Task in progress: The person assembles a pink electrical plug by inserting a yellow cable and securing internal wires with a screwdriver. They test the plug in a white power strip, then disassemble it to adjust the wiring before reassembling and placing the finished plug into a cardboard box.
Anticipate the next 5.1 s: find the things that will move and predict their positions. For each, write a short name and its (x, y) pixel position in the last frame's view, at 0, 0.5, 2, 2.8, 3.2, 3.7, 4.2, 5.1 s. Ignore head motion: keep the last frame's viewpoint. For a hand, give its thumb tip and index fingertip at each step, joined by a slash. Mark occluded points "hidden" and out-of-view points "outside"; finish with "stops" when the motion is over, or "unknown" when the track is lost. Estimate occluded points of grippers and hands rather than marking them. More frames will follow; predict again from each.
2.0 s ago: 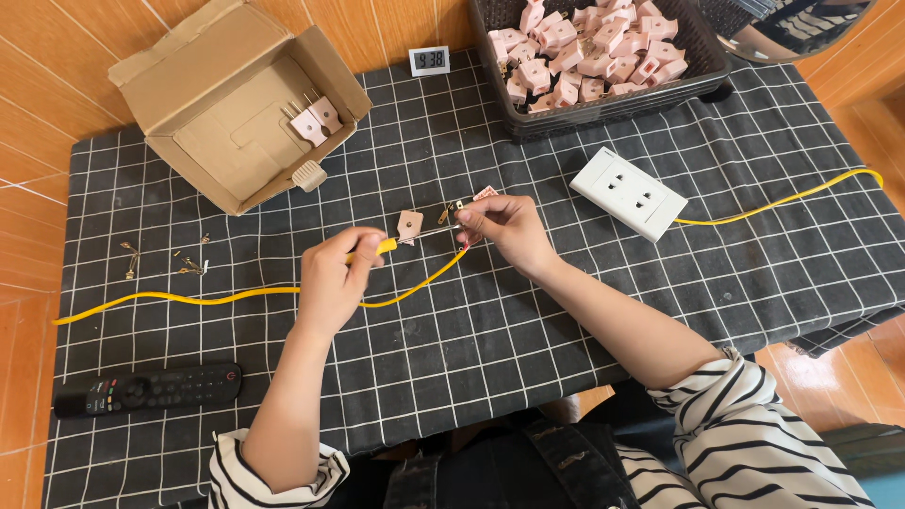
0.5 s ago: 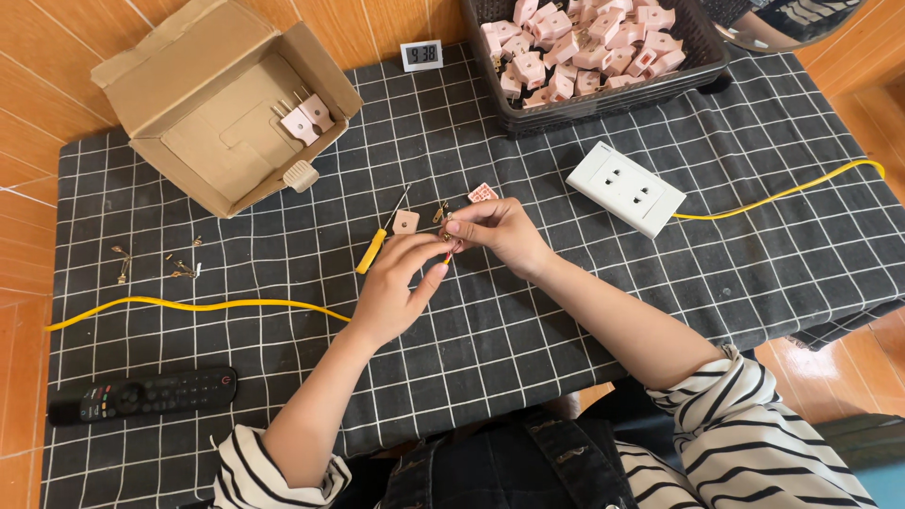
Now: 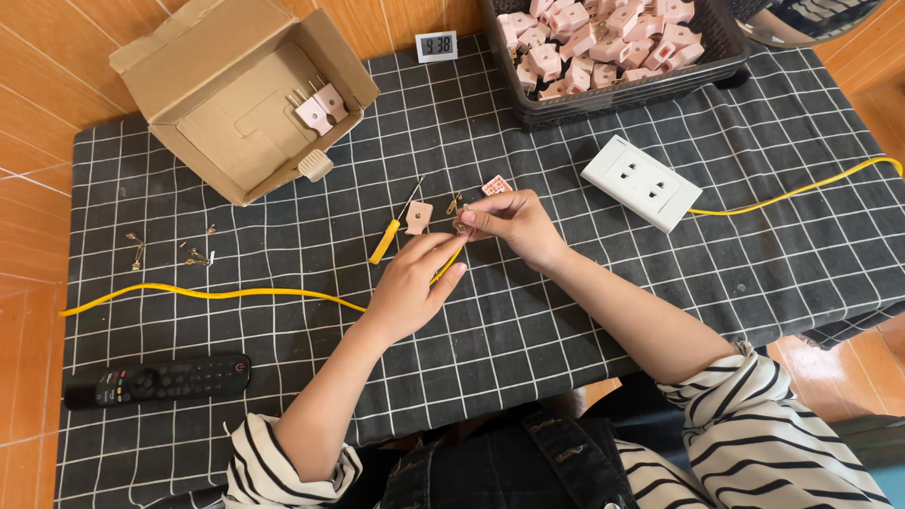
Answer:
brass plug prong: (461, 223) (471, 219) (455, 256) (456, 257) (458, 259) (457, 264) (457, 264) (441, 241)
left hand: (461, 265)/(469, 239) (472, 282)/(478, 246) (439, 260)/(454, 252) (438, 260)/(451, 252) (440, 262)/(453, 255) (439, 264)/(453, 257) (440, 266)/(453, 259) (425, 247)/(435, 237)
right hand: (461, 214)/(456, 211) (469, 207)/(464, 207) (565, 292)/(556, 270) (637, 324)/(636, 314) (659, 323)/(661, 313) (671, 321)/(673, 313) (644, 307)/(649, 297) (491, 209)/(505, 183)

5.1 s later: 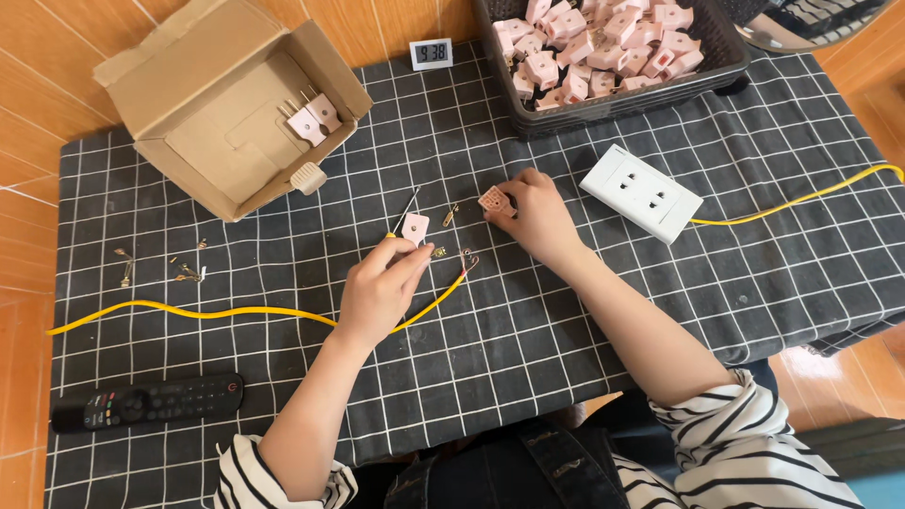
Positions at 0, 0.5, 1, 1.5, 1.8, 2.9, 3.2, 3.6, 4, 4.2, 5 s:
yellow-handled screwdriver: (392, 233) (392, 233) (392, 233) (392, 233) (392, 233) (392, 241) (366, 229) (409, 247) (414, 258) stops
pink plug base half: (495, 202) (463, 243) (462, 239) (460, 251) (459, 253) (498, 199) (497, 200) (493, 202) (491, 208) (491, 208) (486, 213)
brass plug prong: (438, 252) (449, 255) (450, 248) (447, 250) (450, 251) (490, 191) (489, 193) (485, 197) (475, 203) stops
left hand: (423, 257)/(433, 248) (435, 259)/(441, 255) (433, 256)/(442, 250) (430, 254)/(436, 255) (431, 254)/(437, 258) (392, 260)/(393, 230) (354, 241)/(360, 217) (407, 253)/(405, 236) (417, 261)/(414, 252) (417, 260)/(414, 253) (419, 263)/(404, 238)
right hand: (489, 217)/(502, 190) (466, 238)/(457, 222) (459, 246)/(450, 225) (453, 263)/(446, 235) (452, 262)/(447, 237) (488, 199)/(492, 185) (486, 200)/(492, 184) (482, 204)/(489, 186) (477, 213)/(485, 192) (477, 215)/(484, 196) (479, 220)/(481, 204)

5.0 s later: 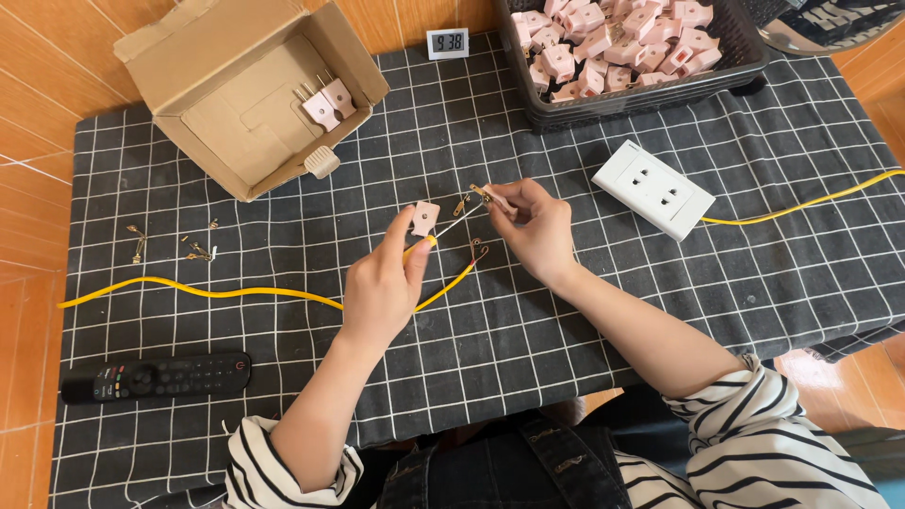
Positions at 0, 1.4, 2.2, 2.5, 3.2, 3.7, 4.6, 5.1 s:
yellow-handled screwdriver: (430, 240) (436, 240) (432, 242) (427, 236) (388, 204) (378, 217) stops
pink plug base half: (498, 201) (498, 202) (497, 202) (498, 199) (501, 179) (478, 197) (487, 175) (494, 182)
brass plug prong: (482, 194) (482, 196) (482, 196) (482, 193) (498, 174) (463, 192) (482, 169) (495, 176)
brass plug prong: (460, 206) (460, 206) (460, 206) (460, 206) (460, 206) (452, 202) (438, 194) hidden
left hand: (432, 245)/(418, 220) (439, 250)/(437, 228) (437, 248)/(418, 205) (420, 240)/(423, 212) (391, 225)/(384, 202) (460, 257)/(460, 235) (464, 244)/(465, 217) (447, 235)/(463, 214)
right hand: (491, 207)/(493, 191) (490, 210)/(490, 196) (492, 209)/(492, 194) (492, 206)/(494, 192) (499, 177)/(508, 168) (473, 203)/(483, 190) (483, 173)/(494, 161) (491, 180)/(487, 171)

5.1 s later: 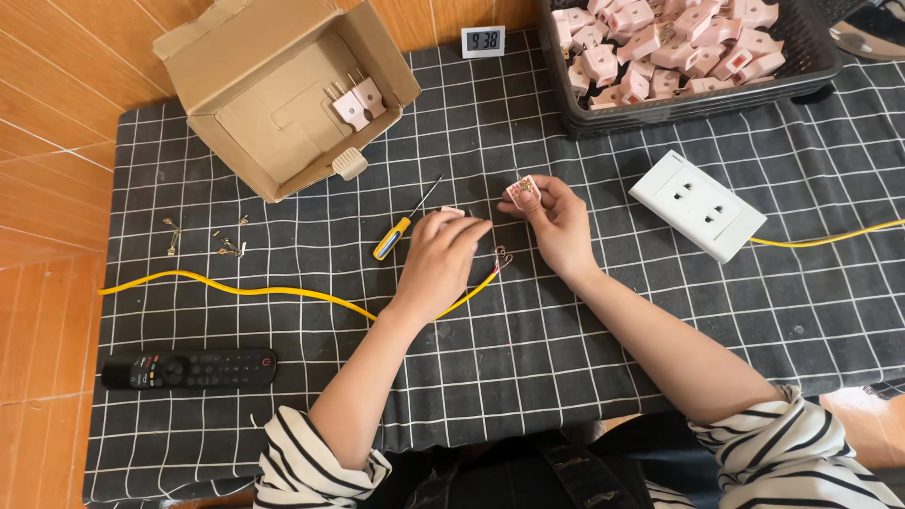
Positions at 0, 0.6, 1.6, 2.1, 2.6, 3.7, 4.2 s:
yellow-handled screwdriver: (404, 222) (404, 222) (404, 222) (404, 222) (404, 222) (422, 213) (451, 242)
pink plug base half: (523, 192) (517, 200) (494, 229) (493, 236) (494, 236) (520, 205) (524, 200)
brass plug prong: (525, 187) (519, 194) (487, 222) (486, 230) (490, 230) (521, 196) (524, 191)
brass plug prong: hidden hidden (481, 236) (483, 241) (484, 240) (512, 200) (514, 197)
left hand: (472, 245)/(489, 224) (467, 242)/(474, 237) (463, 239)/(475, 232) (462, 239)/(476, 240) (458, 240)/(478, 235) (426, 222)/(409, 209) (454, 247)/(447, 237)
right hand: (521, 191)/(516, 181) (516, 197)/(510, 186) (486, 241)/(478, 221) (481, 256)/(473, 231) (484, 250)/(477, 234) (514, 206)/(506, 204) (519, 205)/(514, 192)

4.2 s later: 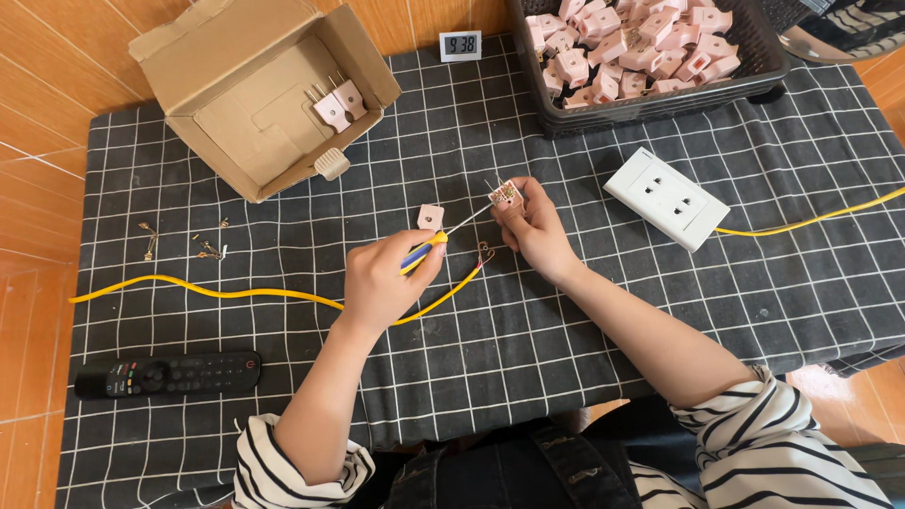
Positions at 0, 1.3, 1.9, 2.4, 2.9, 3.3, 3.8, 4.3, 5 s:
yellow-handled screwdriver: (438, 238) (455, 237) (456, 235) (469, 234) (497, 226) (437, 212) (401, 212) (412, 209) (412, 209)
pink plug base half: (508, 197) (496, 209) (494, 212) (493, 212) (493, 212) (486, 216) (485, 217) (489, 212) (484, 209)
pink plug cover half: (430, 218) (430, 218) (430, 218) (430, 218) (430, 218) (430, 218) (430, 218) (434, 220) (460, 217)
brass plug prong: (508, 188) (489, 202) (486, 206) (485, 206) (485, 206) (483, 207) (483, 210) (488, 205) (487, 199)
brass plug prong: (498, 194) (483, 208) (481, 212) (481, 213) (480, 212) (475, 214) (474, 217) (478, 212) (476, 201)
left hand: (441, 242)/(434, 232) (444, 245)/(428, 211) (435, 240)/(426, 208) (446, 253)/(457, 229) (447, 257)/(460, 232) (388, 219)/(396, 209) (385, 219)/(381, 209) (417, 245)/(434, 215) (459, 241)/(449, 214)
right hand: (502, 202)/(498, 190) (494, 222)/(495, 201) (489, 226)/(490, 205) (488, 227)/(490, 205) (488, 226)/(491, 204) (483, 224)/(483, 202) (477, 225)/(467, 206) (480, 221)/(473, 205) (499, 203)/(474, 194)

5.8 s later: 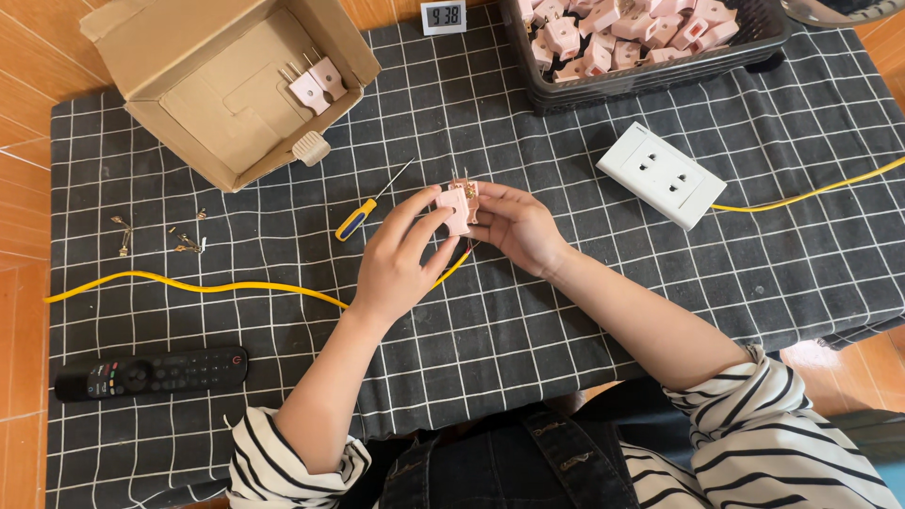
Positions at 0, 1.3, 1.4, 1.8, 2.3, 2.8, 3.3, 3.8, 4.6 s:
pink plug base half: (468, 198) (501, 164) (501, 165) (497, 169) (488, 174) (479, 184) (472, 195) (455, 221) (457, 215)
pink plug cover half: (452, 209) (502, 163) (504, 164) (498, 168) (489, 175) (479, 186) (472, 198) (455, 222) (457, 216)
left hand: (454, 233)/(449, 212) (380, 216)/(366, 188) (401, 214)/(398, 190) (466, 257)/(470, 233) (478, 247)/(479, 238) (471, 242)/(478, 240) (463, 227)/(440, 217) (443, 216)/(424, 209) (453, 226)/(437, 205)
right hand: (482, 198)/(456, 187) (491, 172)/(486, 165) (492, 172)/(487, 167) (485, 178)/(482, 171) (479, 180)/(479, 178) (470, 197)/(472, 187) (461, 210)/(463, 188) (448, 242)/(451, 208) (445, 236)/(448, 200)

